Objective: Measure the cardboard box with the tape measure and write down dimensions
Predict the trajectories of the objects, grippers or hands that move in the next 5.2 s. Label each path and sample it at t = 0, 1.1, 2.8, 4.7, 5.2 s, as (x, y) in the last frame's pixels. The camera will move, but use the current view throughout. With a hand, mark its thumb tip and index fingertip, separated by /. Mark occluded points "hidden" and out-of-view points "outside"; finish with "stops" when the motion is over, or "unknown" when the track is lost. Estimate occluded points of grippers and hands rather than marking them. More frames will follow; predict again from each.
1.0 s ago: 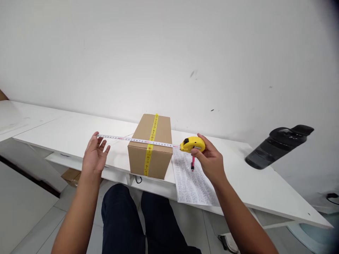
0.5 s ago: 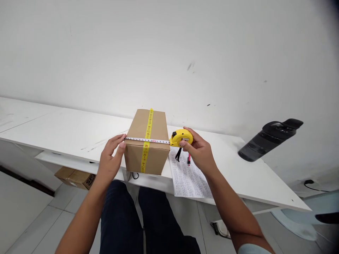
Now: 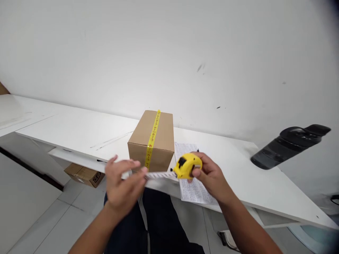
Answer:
brown cardboard box with yellow tape: (152, 140) (142, 146) (153, 144) (153, 146) (160, 154)
yellow tape measure: (188, 166) (212, 155) (228, 154) (179, 193) (166, 212)
left hand: (146, 170)/(148, 169) (109, 145)/(113, 134) (92, 137)/(77, 129) (121, 160)/(118, 149) (131, 123)/(121, 113)
right hand: (189, 168)/(185, 156) (215, 155)/(211, 151) (231, 157)/(234, 144) (179, 187)/(175, 172) (168, 221)/(160, 196)

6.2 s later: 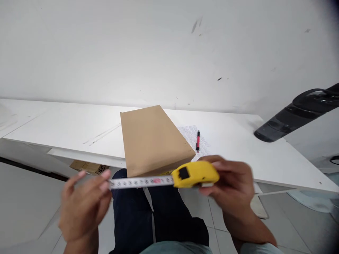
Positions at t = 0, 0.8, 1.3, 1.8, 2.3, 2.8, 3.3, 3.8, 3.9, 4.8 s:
brown cardboard box with yellow tape: (154, 143) (153, 146) (139, 117) stops
yellow tape measure: (195, 175) (195, 130) (194, 119) (193, 189) (192, 192) (199, 154) (187, 142) stops
red and black pen: (198, 141) (198, 141) (198, 141) (198, 141) (198, 141) (193, 135) (219, 136) (219, 135) (220, 134) (222, 134)
left hand: (108, 182)/(109, 180) (128, 179)/(117, 148) (115, 148)/(103, 138) (177, 210)/(180, 223) (197, 216)/(195, 175) (206, 146)/(201, 148) (194, 135)/(189, 140) (194, 136)/(190, 141) (193, 136)/(190, 142) (191, 134)/(189, 141)
right hand: (199, 187)/(215, 165) (200, 132)/(199, 119) (203, 121)/(201, 107) (206, 190)/(194, 172) (203, 195)/(188, 187) (204, 134)/(193, 130) (203, 131)/(201, 135) (201, 132)/(210, 140) (201, 132)/(210, 140) (203, 132)/(215, 139)

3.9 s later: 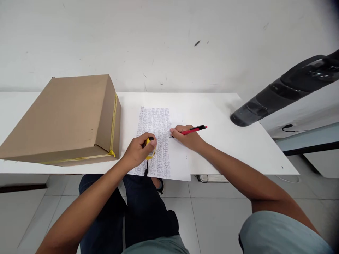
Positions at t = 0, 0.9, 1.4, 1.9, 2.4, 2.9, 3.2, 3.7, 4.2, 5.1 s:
yellow tape measure: (150, 147) (150, 150) (154, 151) (152, 161) (149, 162) (148, 164) (145, 179) outside outside (118, 133)
red and black pen: (191, 131) (192, 130) (191, 130) (193, 130) (193, 130) (192, 129) (188, 138) (167, 152) (149, 176) (149, 176)
left hand: (156, 140)/(155, 144) (153, 137)/(154, 142) (162, 153)/(159, 144) (152, 160)/(159, 157) (151, 158)/(155, 144) (150, 159)/(157, 160) (148, 166)/(156, 171) unknown
right hand: (169, 130)/(180, 138) (171, 129)/(184, 136) (172, 128)/(181, 138) (173, 128)/(183, 137) (173, 128)/(183, 137) (173, 128)/(180, 138) (170, 131)/(172, 136) (169, 137)/(166, 124) outside/(77, 246) (113, 139)/(123, 109)

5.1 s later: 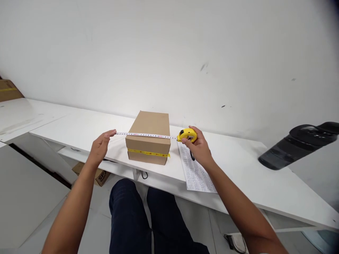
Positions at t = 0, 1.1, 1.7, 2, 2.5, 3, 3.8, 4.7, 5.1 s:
brown cardboard box with yellow tape: (149, 137) (149, 137) (149, 133) (157, 137) (157, 147) stops
yellow tape measure: (187, 135) (184, 174) (205, 163) (212, 159) (202, 173) (209, 164) (211, 141) (212, 163) (178, 188)
left hand: (109, 134)/(116, 132) (172, 183)/(171, 173) (174, 142)/(169, 134) (153, 154)/(159, 145) (171, 194)/(172, 185) (130, 170)/(128, 163) (105, 152)/(104, 146) (126, 173)/(126, 173) (171, 199)/(164, 196)
right hand: (182, 138)/(188, 126) (180, 179)/(186, 167) (200, 159)/(209, 160) (206, 156)/(216, 156) (196, 181)/(204, 163) (205, 169)/(206, 157) (210, 145)/(216, 133) (213, 163)/(213, 154) (182, 192)/(181, 166)

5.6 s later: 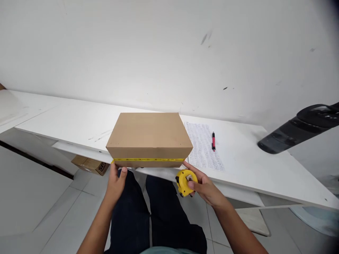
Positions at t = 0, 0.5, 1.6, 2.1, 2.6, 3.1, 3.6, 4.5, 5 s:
brown cardboard box with yellow tape: (149, 140) (162, 151) (156, 126) stops
yellow tape measure: (186, 182) (178, 220) (244, 145) (215, 134) (210, 134) (183, 217) (213, 188) (193, 170) (194, 171)
red and black pen: (213, 141) (213, 141) (213, 141) (213, 141) (213, 141) (213, 141) (214, 137) (230, 137) (229, 138)
left hand: (122, 165)/(118, 155) (129, 115)/(127, 111) (102, 143)/(100, 136) (140, 167)/(148, 137) (127, 142)/(131, 136) (199, 252)/(186, 194) (222, 199)/(221, 175) (199, 177)/(196, 161) (199, 177)/(197, 160)
right hand: (188, 181)/(181, 161) (188, 248)/(167, 194) (235, 156)/(260, 137) (211, 142)/(221, 123) (206, 146)/(220, 127) (195, 229)/(184, 206) (217, 133)/(209, 128) (211, 135)/(213, 145) (211, 138)/(215, 147)

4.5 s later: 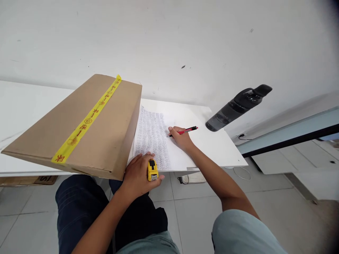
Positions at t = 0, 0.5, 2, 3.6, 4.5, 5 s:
yellow tape measure: (153, 170) (154, 171) (153, 171) outside (162, 157) (142, 152)
red and black pen: (185, 131) (185, 132) (186, 129) (156, 135) stops
left hand: (159, 176)/(155, 160) (159, 176)/(156, 158) (159, 176)/(155, 160) outside outside (21, 175)/(17, 148)
right hand: (169, 127)/(172, 137) (169, 130)/(173, 138) (172, 129)/(174, 137) outside/(112, 242) (161, 161)/(172, 133) (138, 163)/(144, 134)

